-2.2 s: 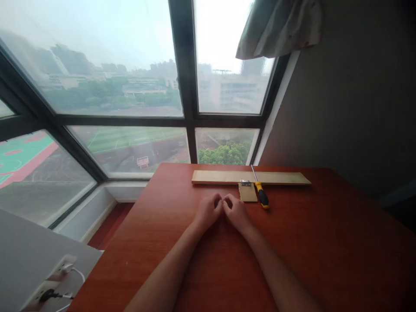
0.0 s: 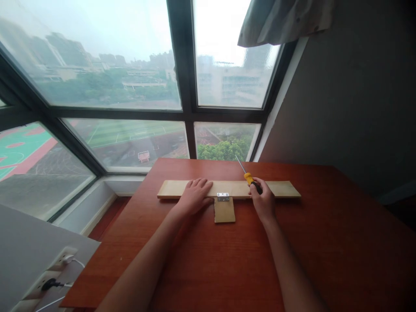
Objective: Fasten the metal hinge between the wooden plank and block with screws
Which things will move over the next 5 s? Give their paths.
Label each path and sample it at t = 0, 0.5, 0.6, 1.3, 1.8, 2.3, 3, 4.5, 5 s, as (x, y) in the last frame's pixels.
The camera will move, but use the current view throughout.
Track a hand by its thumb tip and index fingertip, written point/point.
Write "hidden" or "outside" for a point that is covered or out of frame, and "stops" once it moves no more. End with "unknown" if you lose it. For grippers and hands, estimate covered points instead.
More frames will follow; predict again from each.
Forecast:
yellow and black screwdriver: (250, 180) (244, 183) (244, 182) (237, 176) (213, 184) (211, 192) (201, 192) (194, 192) (199, 191)
wooden plank with hinged block: (224, 192) (219, 201) stops
left hand: (213, 199)/(214, 185) (204, 208)/(207, 190) (203, 208)/(206, 189) (204, 203)/(207, 198) (207, 212)/(205, 215) (213, 215)/(206, 213) (213, 216)/(207, 209) (221, 224)/(221, 209) (221, 224)/(220, 209)
right hand: (252, 185)/(252, 179) (248, 186)/(248, 181) (248, 187)/(248, 181) (249, 175)/(253, 169) (234, 173)/(238, 165) (232, 181)/(235, 173) (227, 182)/(231, 173) (219, 183)/(212, 165) (224, 179)/(218, 166)

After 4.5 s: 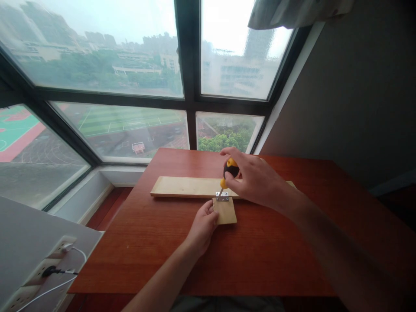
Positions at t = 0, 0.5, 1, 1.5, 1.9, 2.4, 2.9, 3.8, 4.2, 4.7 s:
right hand: (227, 173)/(220, 155) (232, 169)/(225, 156) (231, 171)/(223, 155) (228, 173)/(220, 156) (225, 168)/(221, 160) (226, 167)/(223, 160) (232, 172)/(223, 159) (225, 172)/(222, 164) (232, 172)/(222, 158) (231, 168)/(226, 158)

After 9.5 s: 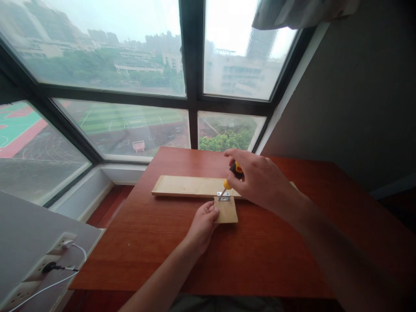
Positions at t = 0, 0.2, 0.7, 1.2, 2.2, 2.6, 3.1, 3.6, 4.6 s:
right hand: (231, 171)/(224, 156) (235, 174)/(226, 157) (228, 171)/(226, 163) (230, 168)/(227, 158) (233, 170)/(226, 162) (229, 172)/(227, 164) (231, 170)/(224, 162) (226, 170)/(227, 163) (231, 170)/(229, 164)

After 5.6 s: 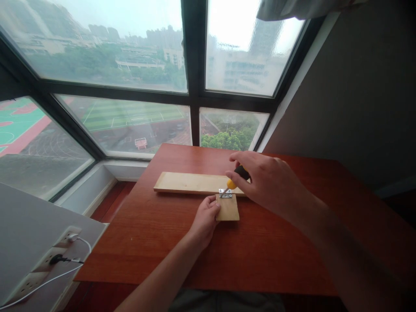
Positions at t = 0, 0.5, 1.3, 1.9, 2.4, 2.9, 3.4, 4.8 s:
right hand: (234, 171)/(231, 163) (235, 169)/(231, 161) (240, 179)/(229, 160) (243, 181)/(231, 164) (242, 179)/(230, 158) (242, 177)/(231, 158) (237, 179)/(230, 156) (242, 173)/(237, 159)

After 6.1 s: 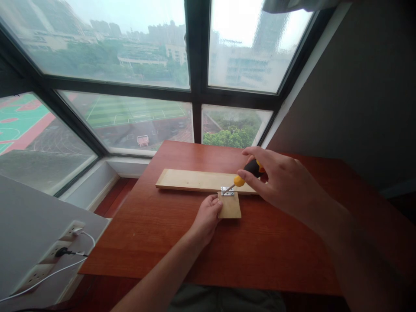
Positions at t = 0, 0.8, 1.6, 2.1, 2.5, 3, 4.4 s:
right hand: (245, 171)/(242, 156) (247, 167)/(245, 151) (246, 173)/(239, 154) (242, 166)/(243, 154) (246, 170)/(241, 152) (239, 166)/(239, 152) (245, 162)/(243, 151)

